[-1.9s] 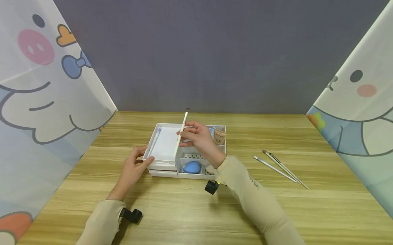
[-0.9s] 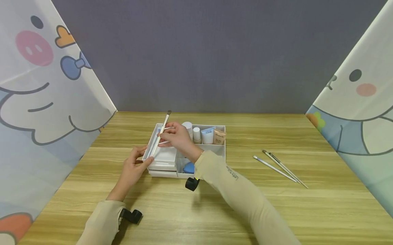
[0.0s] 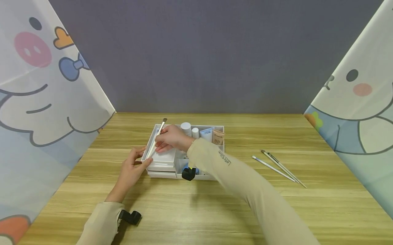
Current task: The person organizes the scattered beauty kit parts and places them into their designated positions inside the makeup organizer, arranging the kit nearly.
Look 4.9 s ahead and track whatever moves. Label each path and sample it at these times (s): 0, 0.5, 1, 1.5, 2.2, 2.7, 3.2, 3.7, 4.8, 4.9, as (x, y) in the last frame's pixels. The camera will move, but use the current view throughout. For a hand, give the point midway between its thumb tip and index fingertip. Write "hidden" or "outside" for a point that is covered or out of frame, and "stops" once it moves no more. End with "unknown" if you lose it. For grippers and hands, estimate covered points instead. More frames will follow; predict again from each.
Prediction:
right hand: (152, 142) (152, 145) (151, 141) (158, 135) (173, 138) (189, 141) (205, 144) (226, 144) (258, 151) (260, 153)

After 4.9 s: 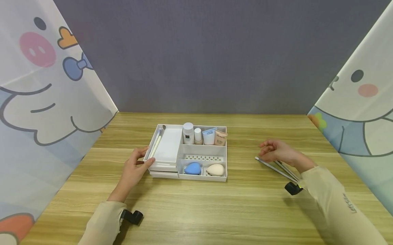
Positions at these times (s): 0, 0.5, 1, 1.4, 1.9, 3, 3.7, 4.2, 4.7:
white makeup brush with pale blue ferrule: (275, 169) (275, 169) (276, 170) (275, 171) hidden (267, 161) (260, 151) (255, 145) (248, 140)
right hand: (263, 154) (270, 162) (272, 167) (272, 171) unknown

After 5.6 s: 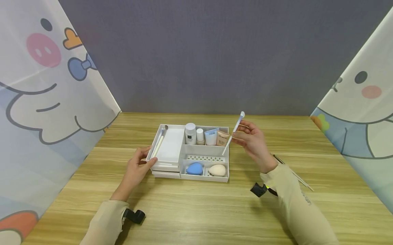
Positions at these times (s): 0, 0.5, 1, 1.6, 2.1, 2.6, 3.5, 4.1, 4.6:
white makeup brush with pale blue ferrule: (233, 133) (225, 132) (216, 131) (202, 131) (187, 131) (174, 132) (163, 137) (164, 140) (164, 143)
right hand: (236, 128) (227, 128) (219, 127) (203, 126) (187, 127) (173, 130) (161, 135) stops

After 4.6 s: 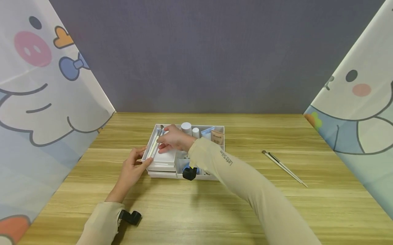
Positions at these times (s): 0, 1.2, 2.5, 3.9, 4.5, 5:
right hand: (157, 137) (169, 126) (217, 128) (259, 143) (274, 154) (276, 162)

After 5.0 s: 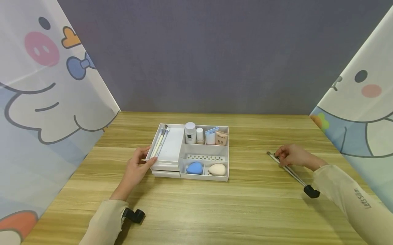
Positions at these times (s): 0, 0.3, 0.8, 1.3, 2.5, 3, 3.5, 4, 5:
white makeup brush with tan bristles: (286, 169) (285, 169) (282, 170) (279, 167) (261, 155) (257, 149) (252, 145) (246, 141) (228, 133)
right hand: (281, 164) (279, 167) (277, 169) (275, 165) (261, 147) (258, 142) (255, 138) (249, 133) (231, 125)

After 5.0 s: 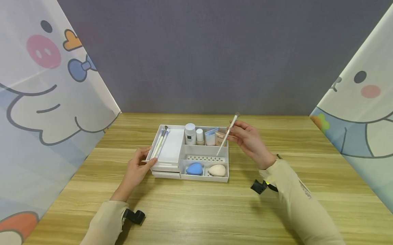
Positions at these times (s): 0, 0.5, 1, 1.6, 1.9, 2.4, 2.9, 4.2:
white makeup brush with tan bristles: (228, 133) (216, 132) (206, 130) (191, 130) (182, 131) (171, 136) (167, 136) (164, 140)
right hand: (231, 126) (220, 125) (209, 124) (193, 124) (183, 125) (171, 130) (167, 132) (164, 136)

